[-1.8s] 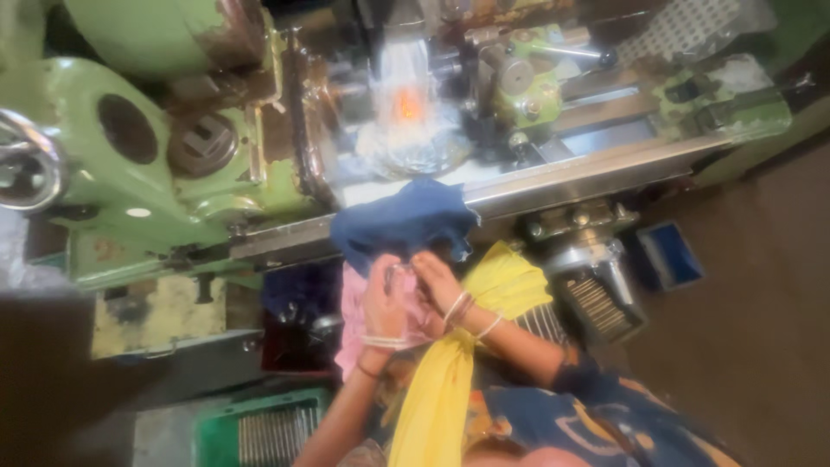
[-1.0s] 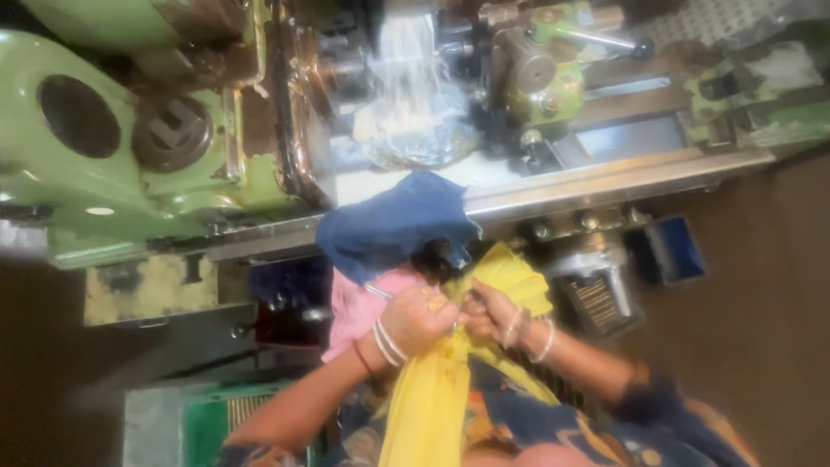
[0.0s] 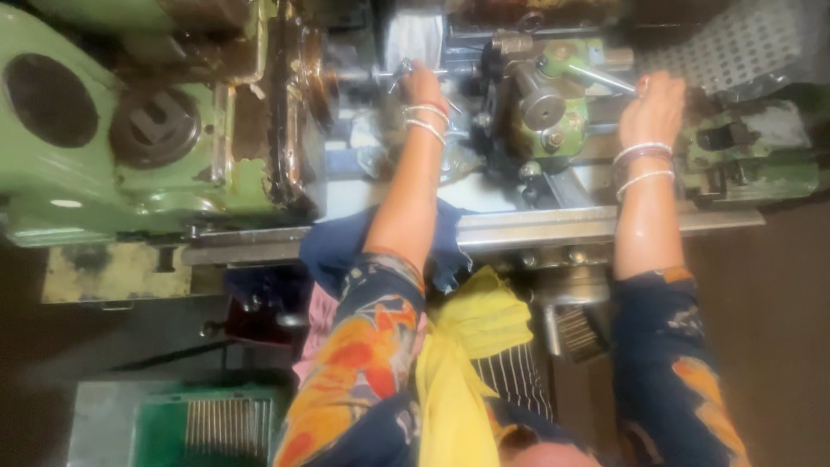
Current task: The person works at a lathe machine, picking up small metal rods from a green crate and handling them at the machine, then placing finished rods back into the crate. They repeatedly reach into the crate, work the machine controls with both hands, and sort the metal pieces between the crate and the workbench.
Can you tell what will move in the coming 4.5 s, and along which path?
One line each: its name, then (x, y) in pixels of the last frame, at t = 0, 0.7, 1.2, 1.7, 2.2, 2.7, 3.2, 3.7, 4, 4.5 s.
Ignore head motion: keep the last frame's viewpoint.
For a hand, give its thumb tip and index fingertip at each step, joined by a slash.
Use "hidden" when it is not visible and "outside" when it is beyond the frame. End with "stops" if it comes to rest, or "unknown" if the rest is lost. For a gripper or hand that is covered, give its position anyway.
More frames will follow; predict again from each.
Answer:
slim steel rod: (441, 99) (439, 91) (436, 96) (433, 93) (432, 90) (422, 83) (412, 76) (411, 74) stops
slim steel rod: hidden (424, 79) (424, 79) (423, 77) (421, 75) hidden hidden hidden hidden (300, 180)
small metal clamp collar: (405, 67) (398, 66) (397, 68) (394, 65) (397, 60) (382, 77) (376, 77) (372, 75) stops
small metal clamp collar: hidden (378, 78) (378, 78) (378, 78) (378, 78) hidden hidden hidden hidden (281, 180)
left hand: (410, 51)/(420, 65) (403, 49)/(410, 63) (400, 49)/(405, 66) (395, 46)/(404, 66) (408, 40)/(424, 61) (387, 53)/(402, 62) (372, 52)/(393, 56) (368, 43)/(390, 49) (452, 115)/(436, 105) (296, 203)/(271, 174)
right hand: (644, 90)/(642, 80) (641, 91)/(641, 85) (639, 94)/(640, 90) (638, 86)/(638, 87) (646, 90)/(644, 78) (642, 101)/(638, 93) (644, 89)/(641, 78) (656, 108)/(653, 86) (793, 212)/(787, 201) (600, 259)/(590, 257)

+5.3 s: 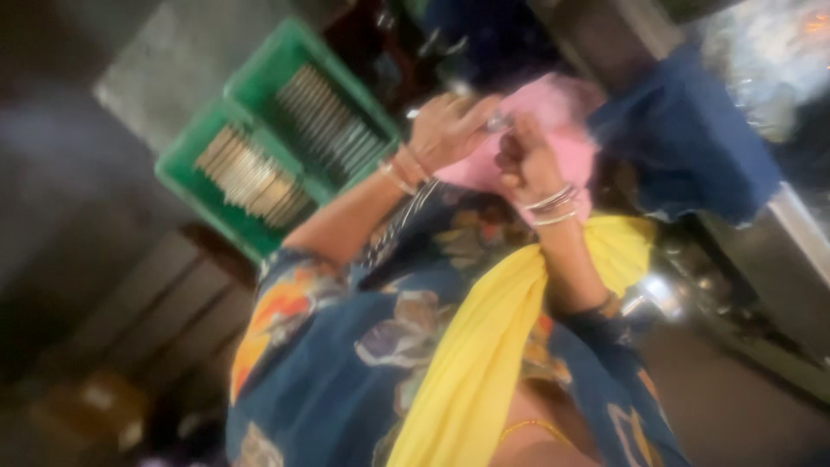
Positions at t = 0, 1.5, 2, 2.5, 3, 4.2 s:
slim steel rod: (454, 118) (248, 198) hidden hidden hidden hidden
slim steel rod: hidden hidden hidden hidden (453, 95) (537, 166)
small metal clamp collar: (497, 122) (531, 128) (525, 131) (479, 130) (512, 116) hidden
left hand: (493, 124)/(494, 100) (259, 187)/(253, 185) (259, 219)/(263, 221) (248, 205)/(248, 198) (441, 127)/(461, 117) (561, 234)/(552, 221)
right hand: (517, 116)/(512, 132) (542, 140)/(543, 144) (538, 143)/(538, 146) (501, 137)/(495, 145) (527, 121)/(515, 159) (539, 206)/(513, 239)

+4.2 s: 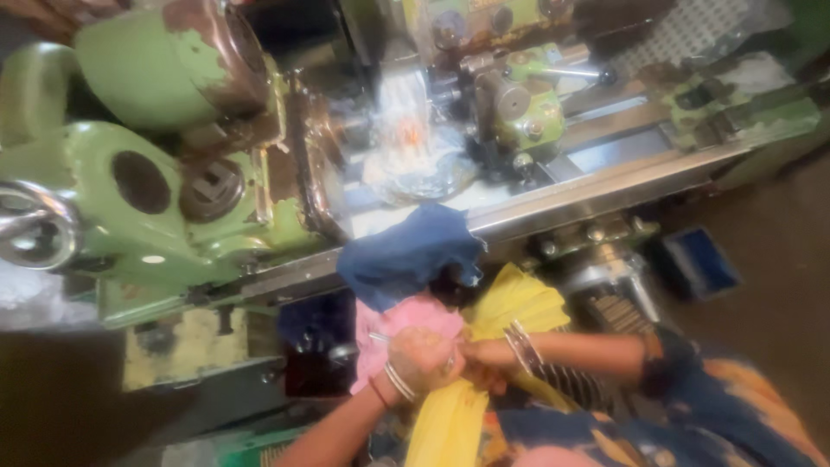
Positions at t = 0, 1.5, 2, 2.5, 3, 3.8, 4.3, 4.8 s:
slim steel rod: (393, 341) hidden hidden (431, 116) (429, 114) (425, 112) (424, 114) (405, 104)
small metal clamp collar: hidden (407, 115) (403, 108) (399, 106) (399, 106) (397, 104) (398, 105) (382, 107)
left hand: (460, 346)/(445, 348) (406, 96)/(419, 112) (400, 94)/(411, 106) (395, 89)/(406, 101) (394, 89)/(406, 102) (396, 87)/(407, 100) (397, 87)/(406, 101) (378, 87)/(392, 98)
right hand: (449, 337)/(466, 374) (611, 70)/(609, 66) (613, 76)/(608, 69) (610, 65)/(610, 66) (615, 69)/(610, 65) (616, 64)/(614, 64) (611, 64)/(610, 64) (614, 76)/(609, 73)

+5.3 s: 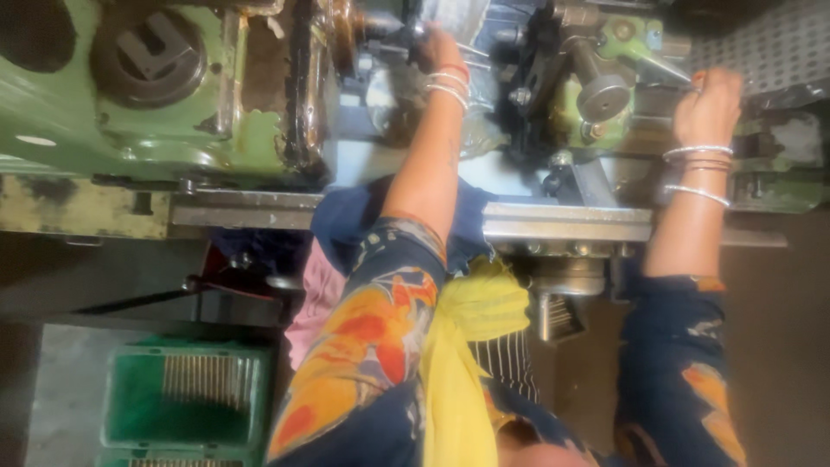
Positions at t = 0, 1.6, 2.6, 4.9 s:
slim steel rod: (460, 62) hidden (192, 335) hidden
slim steel rod: (456, 45) (451, 28) stops
small metal clamp collar: hidden hidden (214, 294) (342, 257)
left hand: outside/(419, 20) (472, 39)/(465, 36) (227, 291)/(207, 286) outside

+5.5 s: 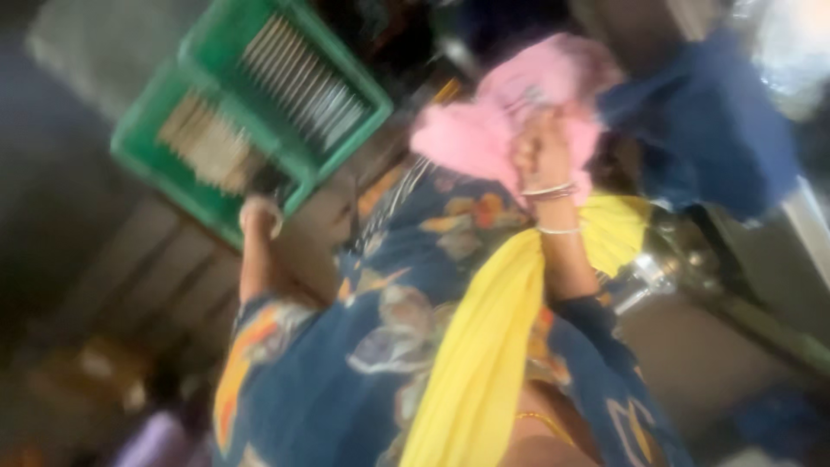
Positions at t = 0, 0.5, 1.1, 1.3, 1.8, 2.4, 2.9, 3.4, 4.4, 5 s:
slim steel rod: hidden hidden (403, 24) (425, 42) (484, 92) (556, 153) hidden hidden hidden hidden
small metal clamp collar: (533, 96) (520, 96) (524, 80) (559, 97) (588, 119) (604, 170) (622, 224) hidden hidden hidden
small metal hex key: hidden hidden hidden hidden (588, 126) (588, 185) (588, 230) hidden hidden hidden
left hand: (271, 212)/(271, 213) (261, 185)/(263, 178) (401, 40)/(408, 48) (544, 113)/(563, 94) (591, 137)/(597, 126) (560, 228)/(555, 217) (651, 240)/(644, 217) unknown
right hand: (545, 113)/(542, 130) (518, 103)/(515, 119) (536, 94)/(523, 110) (550, 118)/(537, 124) (601, 141)/(584, 139) (530, 209)/(519, 230) (590, 231)/(582, 240) outside outside outside

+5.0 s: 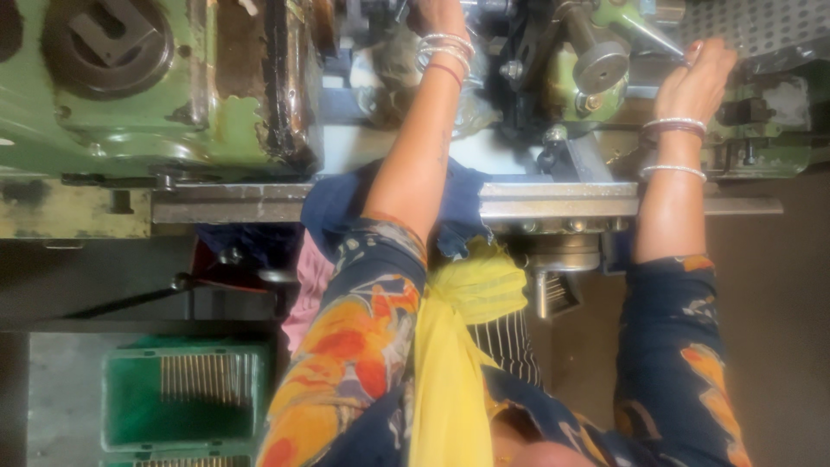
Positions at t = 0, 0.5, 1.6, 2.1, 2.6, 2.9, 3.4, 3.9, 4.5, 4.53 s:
chrome lever with black knob: (656, 38) (658, 38) (647, 51) (660, 63) (675, 45) (675, 45) (675, 45) hidden hidden hidden
slim steel rod: hidden hidden hidden hidden hidden hidden (171, 285) (227, 350) (227, 338) (229, 333)
small metal clamp collar: hidden hidden hidden hidden hidden hidden (168, 286) (235, 371) (230, 354) (233, 351)
right hand: (695, 61)/(697, 47) (694, 58)/(693, 47) (669, 87)/(669, 73) (668, 78)/(675, 65) (800, 205)/(786, 210) (617, 217)/(610, 216) (468, 268)/(461, 261) (301, 278)/(305, 290) stops

